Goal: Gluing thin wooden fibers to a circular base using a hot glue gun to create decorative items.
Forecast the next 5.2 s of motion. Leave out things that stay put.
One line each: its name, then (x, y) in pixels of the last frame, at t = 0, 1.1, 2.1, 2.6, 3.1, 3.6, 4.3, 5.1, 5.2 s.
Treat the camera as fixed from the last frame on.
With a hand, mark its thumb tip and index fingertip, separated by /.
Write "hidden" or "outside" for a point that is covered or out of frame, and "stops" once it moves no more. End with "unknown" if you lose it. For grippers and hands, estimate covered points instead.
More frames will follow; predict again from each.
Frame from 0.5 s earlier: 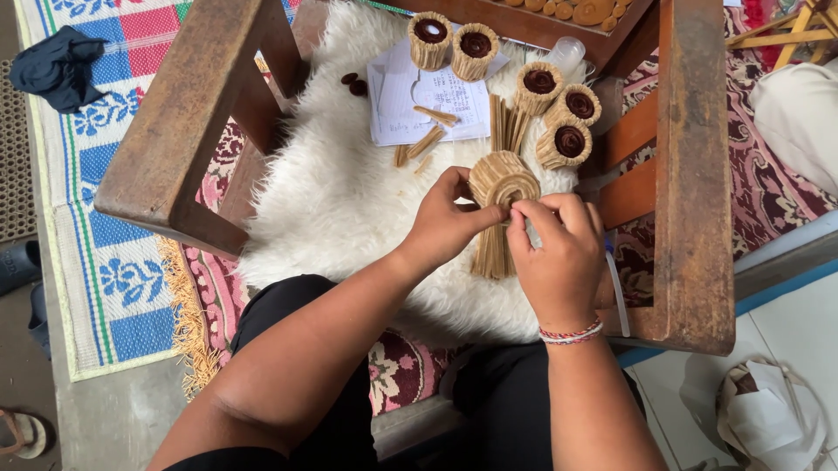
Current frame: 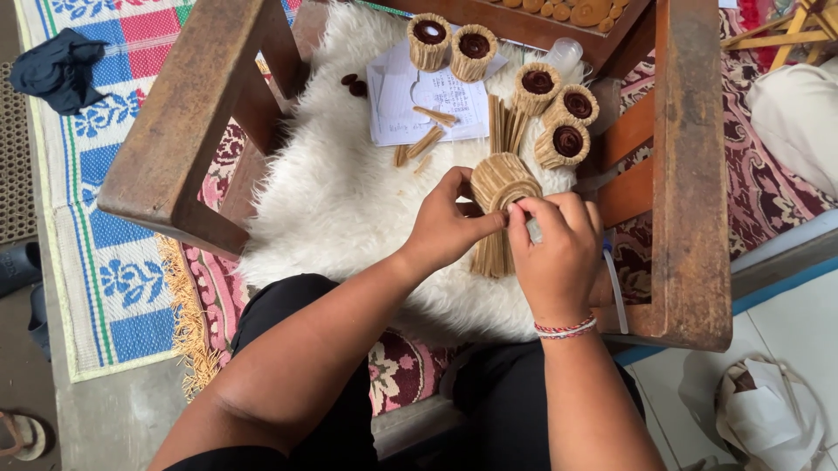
round tan fiber-wrapped cup: (505, 184) (504, 189) (501, 204) (498, 200) (500, 186) stops
left hand: (509, 217)/(485, 188) (506, 212)/(485, 188) (498, 217)/(479, 193) (495, 213)/(478, 193) (501, 213)/(477, 185) (499, 204)/(476, 183) (505, 210)/(480, 187) (503, 204)/(488, 189) (502, 193)/(487, 185)
right hand: (520, 204)/(523, 210) (522, 211)/(524, 189) (513, 224)/(517, 205) (512, 215)/(513, 219) (514, 208)/(516, 212) (522, 206)/(521, 207) (520, 209)/(522, 202) (513, 205)/(528, 184) (516, 204)/(539, 179)

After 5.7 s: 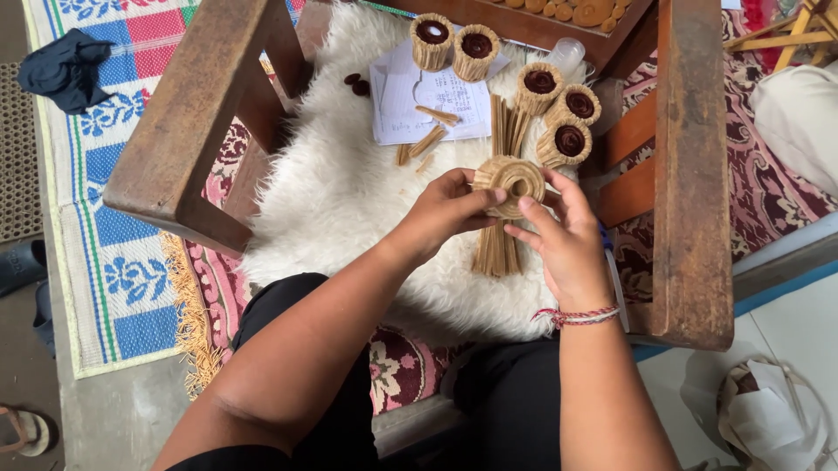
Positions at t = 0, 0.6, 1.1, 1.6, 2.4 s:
left hand: (504, 190)/(494, 184) (510, 206)/(492, 178) (511, 215)/(492, 177) (507, 206)/(493, 178) (506, 199)/(488, 183)

